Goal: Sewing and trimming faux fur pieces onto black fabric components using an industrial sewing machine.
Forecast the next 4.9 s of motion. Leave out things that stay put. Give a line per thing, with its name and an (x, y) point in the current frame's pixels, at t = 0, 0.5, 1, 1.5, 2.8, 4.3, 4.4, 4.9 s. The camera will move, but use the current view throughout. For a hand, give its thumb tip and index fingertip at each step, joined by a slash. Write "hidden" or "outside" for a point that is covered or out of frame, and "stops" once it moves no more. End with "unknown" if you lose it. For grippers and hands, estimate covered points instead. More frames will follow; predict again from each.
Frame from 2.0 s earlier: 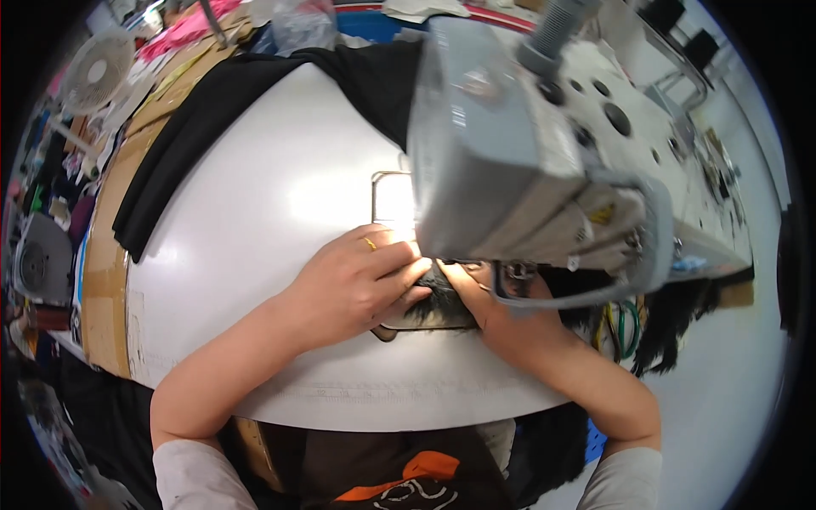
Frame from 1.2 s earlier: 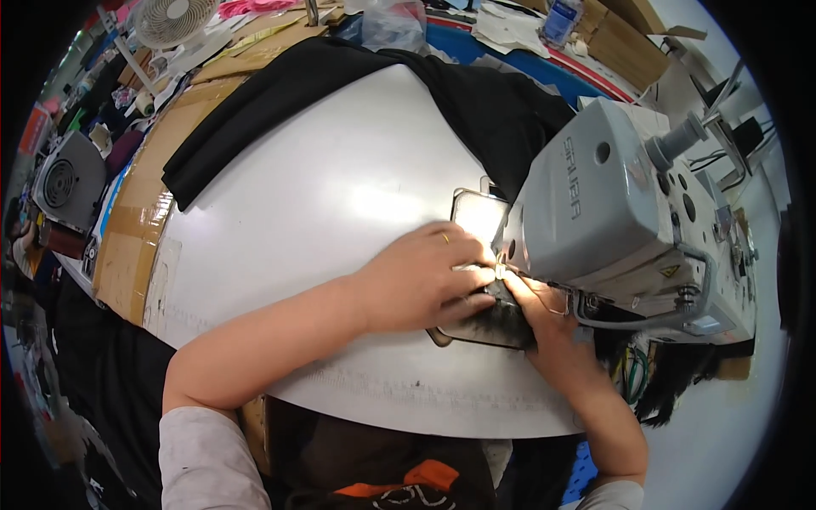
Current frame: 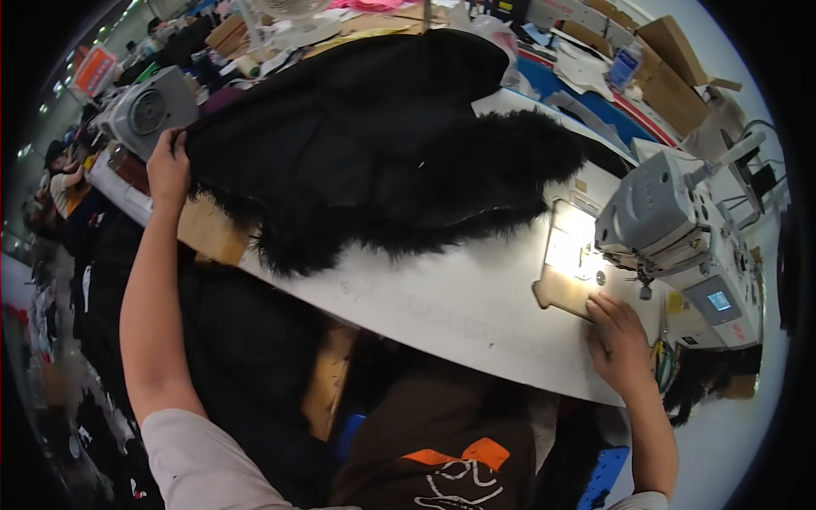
black garment with fur trim: (363, 147) (346, 195) (384, 222) (314, 119) (377, 97) (321, 86) stops
long black fur strip: (695, 382) (695, 382) (695, 382) (695, 382) (695, 382) (715, 375) (721, 384) (598, 392)
left hand: (184, 132)/(182, 129) (356, 303)/(363, 281) (352, 351)/(372, 314) (153, 137)/(160, 83) (333, 111)/(311, 70) (429, 256)/(435, 225) (507, 316)/(518, 288) (595, 386)/(599, 384)
right hand: (593, 330)/(591, 303) (465, 295)/(459, 276) (428, 379)/(420, 361) (423, 273)/(468, 185) (430, 220)/(424, 216) (736, 366)/(728, 364) (739, 381)/(732, 372) (518, 446)/(514, 432)

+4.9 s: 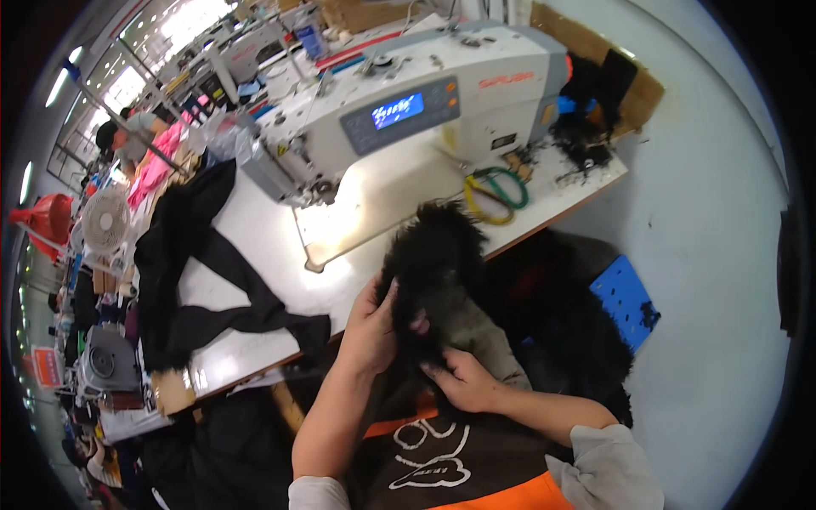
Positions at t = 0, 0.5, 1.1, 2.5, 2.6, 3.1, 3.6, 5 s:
long black fur strip: (431, 274) (412, 309) (415, 307) (397, 300) (395, 310) (385, 305) (375, 331) (399, 365)
left hand: (397, 280)/(413, 272) (390, 339)/(378, 322) (408, 366)/(386, 339) (390, 357)/(369, 336) (382, 358)/(369, 340) (358, 345)/(359, 324) (326, 329)/(353, 318) (382, 370)/(380, 350)
right hand: (420, 367)/(414, 359) (408, 326)/(400, 322) (418, 325)/(405, 318) (386, 331)/(388, 305) (391, 334)/(389, 308) (379, 333)/(372, 318) (390, 357)/(381, 348) (398, 349)/(368, 331)

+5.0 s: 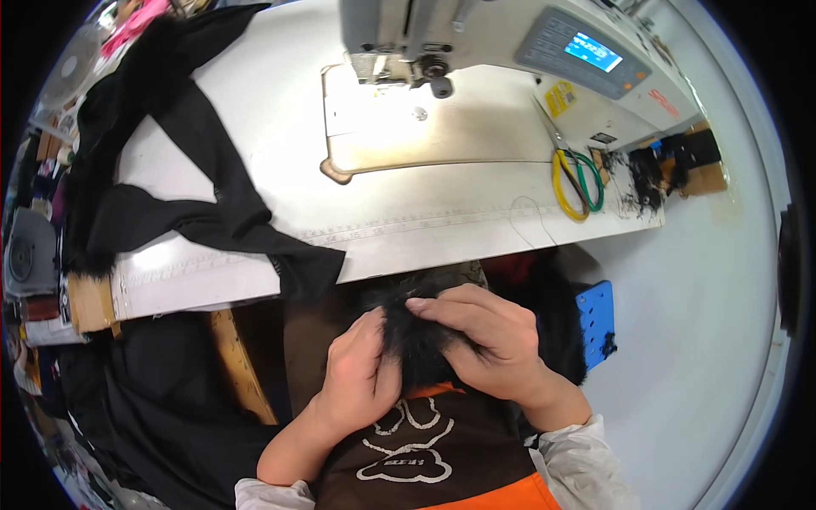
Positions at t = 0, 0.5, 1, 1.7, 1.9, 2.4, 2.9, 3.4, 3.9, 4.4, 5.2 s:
long black fur strip: (418, 342) (436, 333) (443, 326) (480, 288) (477, 271) (470, 264) (462, 264) (463, 262) (475, 274) (466, 273) (491, 226)
left hand: (395, 344)/(405, 319) (399, 335)/(414, 314) (410, 328)/(423, 305) (454, 283)/(468, 244) (450, 255)/(466, 234) (445, 257)/(468, 231) (439, 250)/(464, 226) (441, 245)/(465, 222) (458, 244)/(478, 220) (453, 246)/(472, 220) (460, 248)/(468, 219)
right hand: (435, 327)/(416, 300) (449, 321)/(441, 297) (458, 321)/(452, 284) (491, 280)/(489, 254) (494, 264)/(491, 235) (481, 269)/(492, 243) (468, 277)/(477, 236) (468, 270)/(478, 226) (483, 268)/(493, 228) (482, 263)/(488, 235) (520, 239)/(505, 215)

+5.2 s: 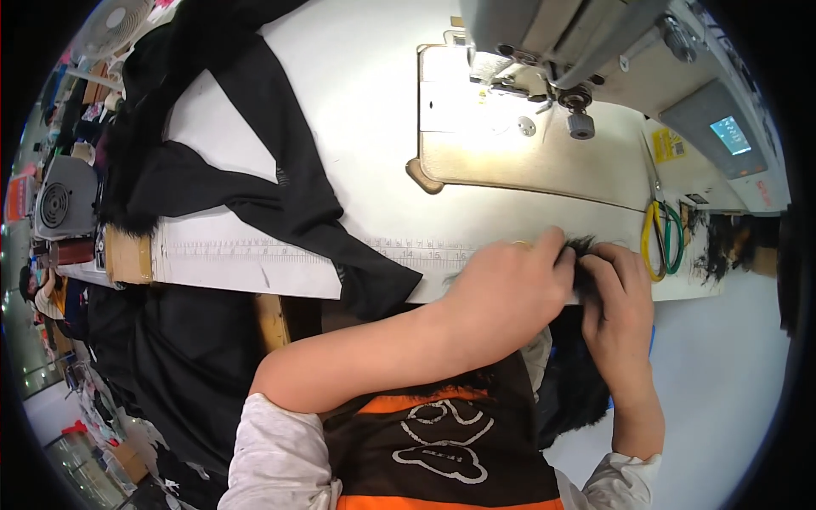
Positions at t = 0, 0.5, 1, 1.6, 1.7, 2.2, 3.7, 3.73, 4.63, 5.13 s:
long black fur strip: (574, 268) (497, 274) (452, 284) (437, 282) (441, 284) (445, 271) (587, 154) (586, 153) (581, 146) (587, 132)
tapered black fur strip: hidden hidden hidden hidden hidden hidden hidden hidden (476, 243) (501, 234)
yellow and green scissors: (660, 223) (660, 223) (660, 223) (660, 223) (660, 223) (660, 223) (603, 264) (602, 263) (628, 259) (652, 241)
left hand: (538, 284)/(553, 255) (381, 296)/(401, 267) (312, 290)/(323, 266) (300, 283)/(303, 261) (299, 283)/(302, 262) (298, 289)/(298, 268) (548, 146)/(540, 166) (550, 147)/(543, 167) (520, 138)/(509, 164) (486, 140)/(518, 192)
right hand: (597, 286)/(590, 261) (609, 290)/(599, 264) (615, 298)/(606, 269) (616, 299)/(607, 270) (618, 301)/(609, 271) (608, 301)/(599, 262) (586, 258)/(570, 250) (586, 254)/(570, 246) (611, 270)/(605, 254) (652, 254)/(669, 230)

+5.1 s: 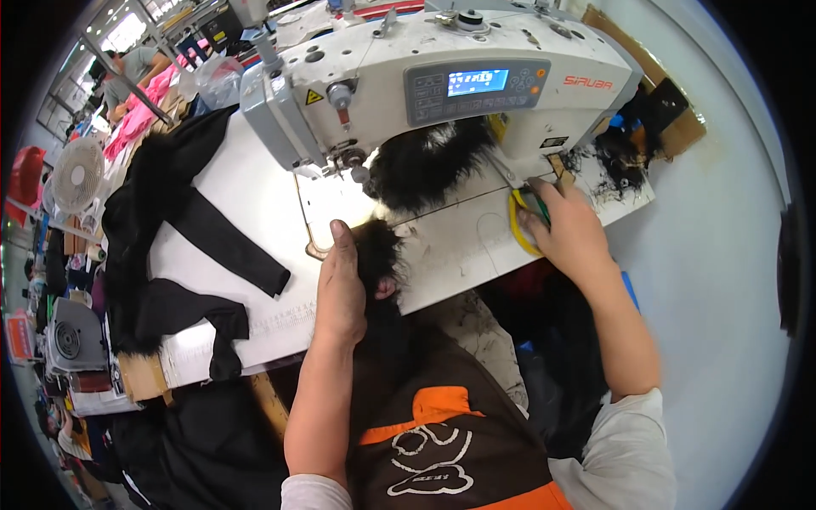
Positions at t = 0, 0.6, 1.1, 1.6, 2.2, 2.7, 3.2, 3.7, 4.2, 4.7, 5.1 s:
tapered black fur strip: (379, 268) (416, 279) (386, 282) (308, 270) (383, 292) (384, 297) (380, 302) (404, 296) (411, 297) (409, 292) (414, 288)
small black fur scrap: hidden hidden (477, 223) (495, 210) hidden hidden hidden hidden hidden hidden hidden
left hand: (332, 213)/(384, 233) (413, 303)/(399, 263) (353, 313)/(366, 323) (290, 300)/(308, 294) (352, 318)/(361, 327) (312, 328)/(313, 337) (282, 311)/(268, 287) (409, 306)/(425, 276) (417, 302)/(420, 282) (408, 297)/(415, 275) (415, 293)/(424, 272)
right hand: (532, 213)/(536, 185) (436, 222)/(419, 227) (492, 160)/(474, 158) (539, 171)/(514, 164) (419, 281)/(410, 288) (452, 267)/(450, 279) (433, 291)/(432, 302) (461, 311)/(463, 284) (430, 328)/(449, 269) (422, 329)/(439, 271) (430, 326)/(445, 266)

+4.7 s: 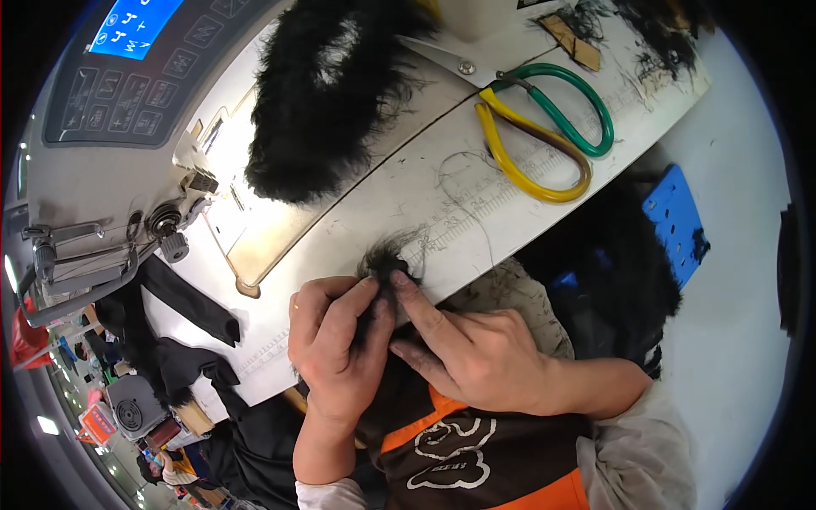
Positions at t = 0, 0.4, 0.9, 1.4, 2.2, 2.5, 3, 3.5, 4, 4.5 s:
tapered black fur strip: (370, 306) (375, 301) (373, 302) (329, 331) (324, 325) (356, 288) (318, 307) (303, 319) (298, 345) (299, 361)
left hand: (379, 301)/(371, 281) (386, 296)/(382, 274) (343, 346)/(327, 324) (266, 383)/(257, 376) (258, 378)/(256, 381) (322, 345)/(307, 312) (349, 269)/(347, 254) (321, 273)/(318, 256) (348, 270)/(363, 268) (342, 307)/(366, 273)
right hand: (405, 345)/(401, 271) (413, 340)/(408, 262) (443, 314)/(438, 241) (472, 283)/(472, 217) (445, 280)/(431, 251) (426, 267)/(423, 250) outside unknown

